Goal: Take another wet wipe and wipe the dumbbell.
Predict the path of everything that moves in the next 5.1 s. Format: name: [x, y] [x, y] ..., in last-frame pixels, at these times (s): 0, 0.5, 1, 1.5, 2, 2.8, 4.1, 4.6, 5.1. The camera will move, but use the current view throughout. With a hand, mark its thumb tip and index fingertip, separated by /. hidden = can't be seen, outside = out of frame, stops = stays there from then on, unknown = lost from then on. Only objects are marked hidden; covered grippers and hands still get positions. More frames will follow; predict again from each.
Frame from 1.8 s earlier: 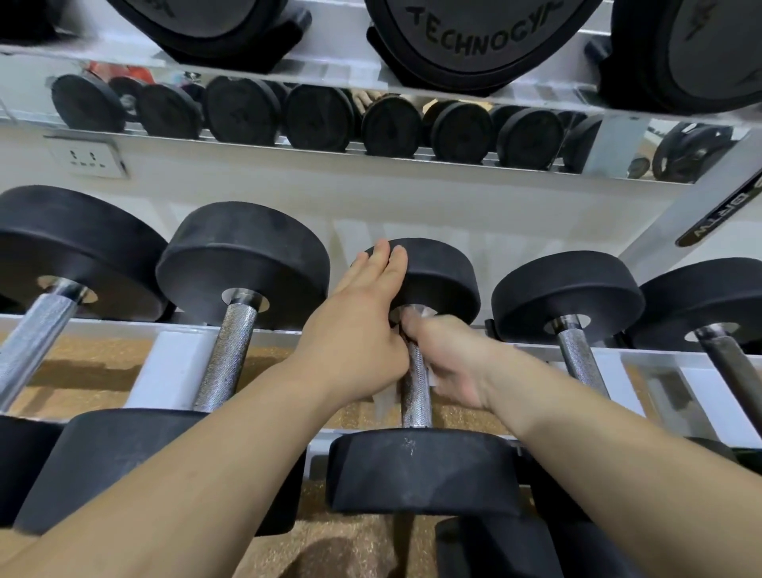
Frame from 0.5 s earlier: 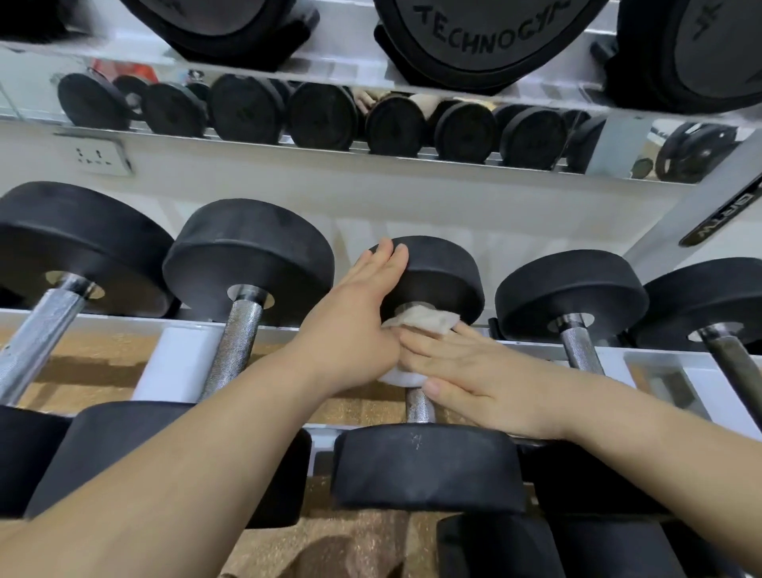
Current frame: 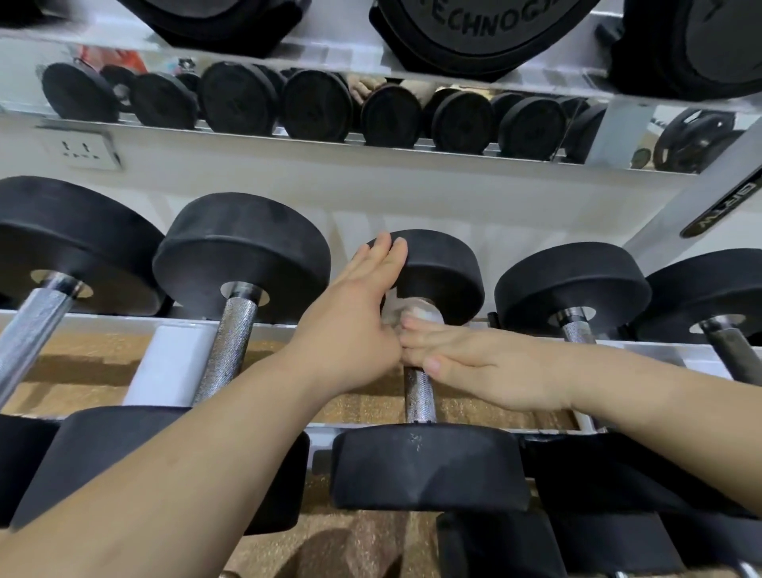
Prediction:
white wet wipe: [411, 316] [400, 326] [432, 378] [436, 342] [438, 339] [508, 335] [585, 359] [558, 321] [579, 371]
left hand: [384, 326]/[402, 234] [383, 318]/[402, 244] [462, 403]/[444, 391] [426, 334]/[426, 342] [427, 321]/[429, 327] [573, 370]/[516, 353] [632, 351]/[615, 364] [563, 284]/[577, 291] [579, 366]/[593, 369]
right hand: [416, 352]/[384, 341] [427, 351]/[398, 356] [470, 323]/[454, 366] [450, 346]/[449, 363] [447, 343]/[444, 364] [530, 325]/[533, 353] [578, 321]/[575, 329] [652, 311]/[642, 327] [621, 254]/[619, 239]

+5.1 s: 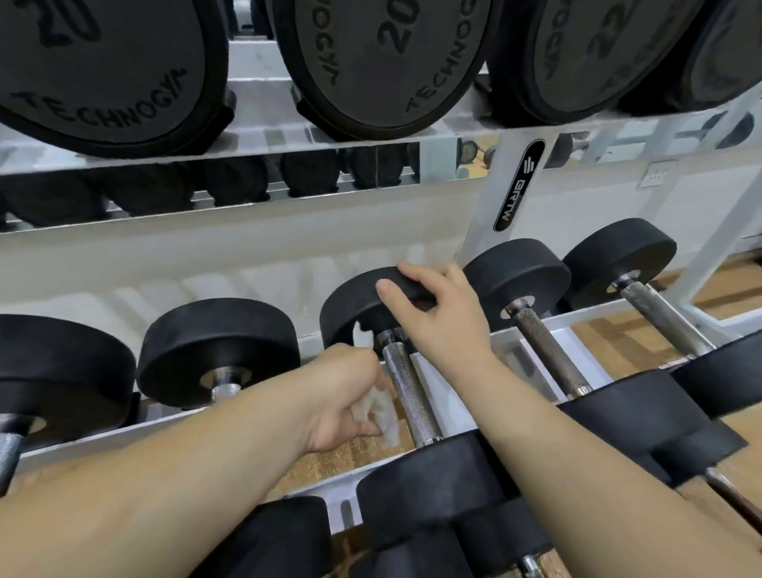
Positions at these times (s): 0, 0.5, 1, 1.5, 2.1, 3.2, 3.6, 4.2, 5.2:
white wet wipe: [376, 399] [400, 391] [405, 396] [396, 371] [395, 377] hidden hidden [389, 404] [431, 350]
left hand: [374, 395]/[390, 393] [411, 413]/[443, 411] [403, 384]/[428, 372] [403, 398]/[433, 380] [402, 372]/[430, 367] [424, 388]/[444, 392] [435, 408]/[451, 405] [379, 428]/[401, 414] [399, 327]/[396, 321]
right hand: [382, 281]/[395, 262] [385, 286]/[397, 263] [387, 286]/[397, 263] [398, 286]/[399, 264] [397, 287]/[398, 265] [399, 286]/[403, 264] [398, 285]/[401, 262] [396, 284]/[400, 262] [426, 331]/[436, 346]

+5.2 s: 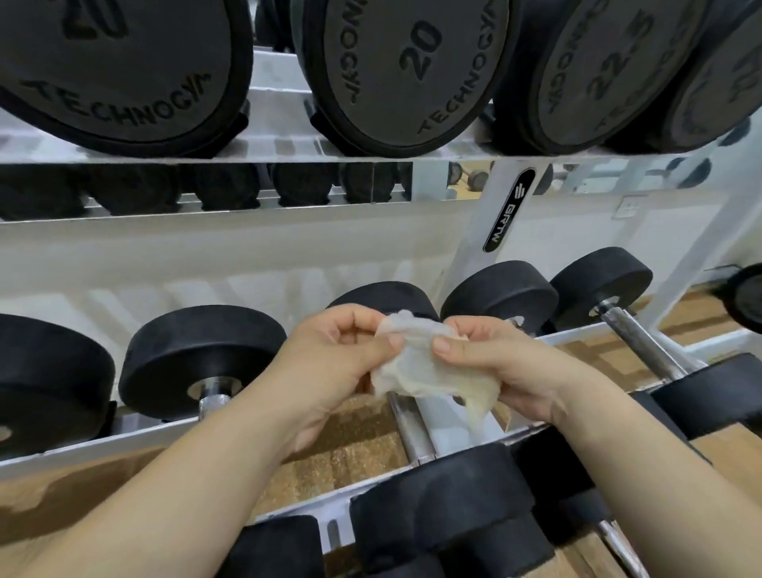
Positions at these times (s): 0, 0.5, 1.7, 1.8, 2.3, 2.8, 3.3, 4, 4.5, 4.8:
white wet wipe: [431, 367] [440, 397] [438, 437] [430, 424] [420, 401] [432, 429] [406, 381] [405, 436] [384, 406] [396, 445]
left hand: [400, 342]/[397, 336] [373, 365]/[373, 286] [386, 382]/[374, 283] [388, 382]/[373, 283] [389, 384]/[371, 285] [387, 384]/[374, 285] [377, 382]/[374, 287] stops
right hand: [427, 348]/[435, 363] [437, 372]/[436, 384] [433, 421]/[428, 433] [424, 409]/[407, 418] [406, 394]/[393, 399] [434, 409]/[436, 423] [410, 419]/[387, 418] [436, 442]/[421, 452] [414, 413]/[384, 395] [429, 450]/[449, 479]

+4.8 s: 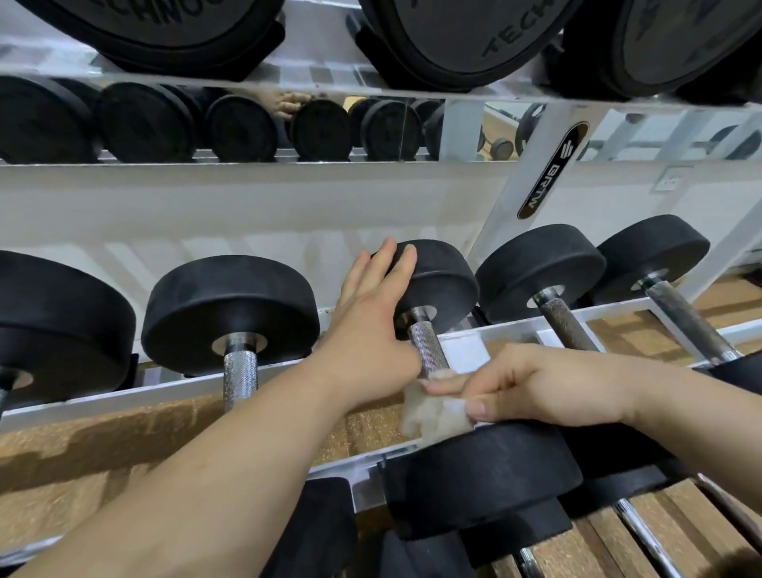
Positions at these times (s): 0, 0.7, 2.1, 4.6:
white wet wipe: [435, 411] [417, 328] [522, 343] [567, 382]
left hand: [422, 344]/[414, 240] [414, 336]/[415, 241] [527, 303]/[541, 328] [573, 374]/[590, 364]
right hand: [470, 418]/[493, 449] [436, 356]/[402, 333] [614, 217]/[604, 231] [578, 234]/[576, 218]

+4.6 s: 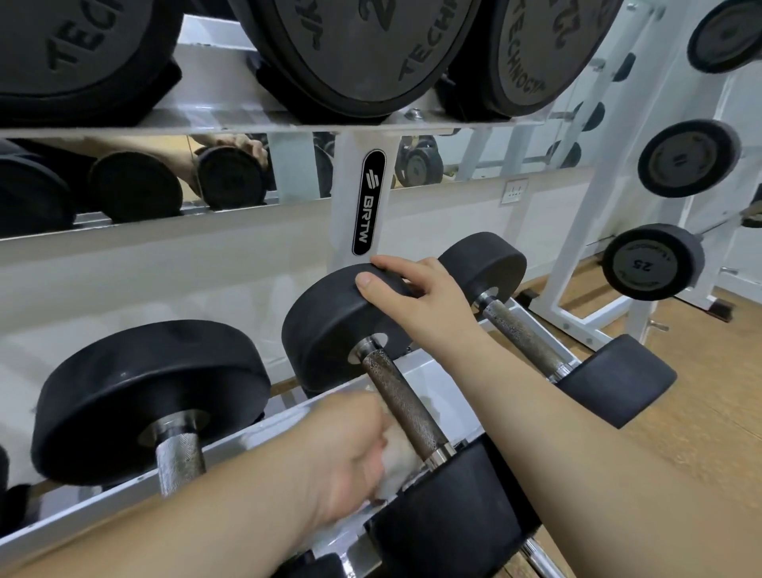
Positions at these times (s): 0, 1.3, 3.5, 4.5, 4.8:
white wet wipe: [396, 455] [384, 361] [402, 458] [418, 371] [437, 407]
left hand: [402, 443]/[420, 424] [371, 411]/[410, 367] [407, 416]/[407, 424] [354, 315]/[370, 250] [361, 313]/[368, 249]
right hand: [361, 276]/[369, 255] [370, 275]/[371, 258] [370, 279]/[377, 262] [421, 364]/[405, 369] [434, 397]/[422, 405]

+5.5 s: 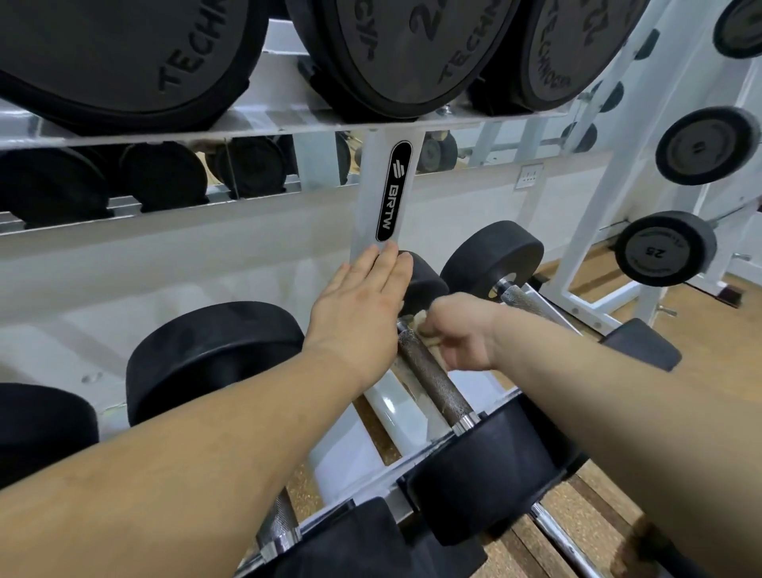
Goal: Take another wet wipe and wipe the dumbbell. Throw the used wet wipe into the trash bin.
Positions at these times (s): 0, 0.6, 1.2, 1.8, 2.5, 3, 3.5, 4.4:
white wet wipe: [425, 334] [405, 326] [409, 343] [401, 332] [413, 353] [345, 383] [85, 460] hidden
left hand: [390, 297]/[401, 238] [388, 297]/[399, 238] [382, 302]/[401, 238] [379, 307]/[400, 239] [372, 318]/[401, 240] [261, 390]/[298, 396] [25, 478]/[41, 460] unknown
right hand: [423, 341]/[406, 339] [410, 346]/[403, 365] [416, 376]/[401, 373] [398, 364]/[391, 367] [418, 365]/[416, 372] [384, 306]/[313, 343] [121, 352]/[72, 416] unknown

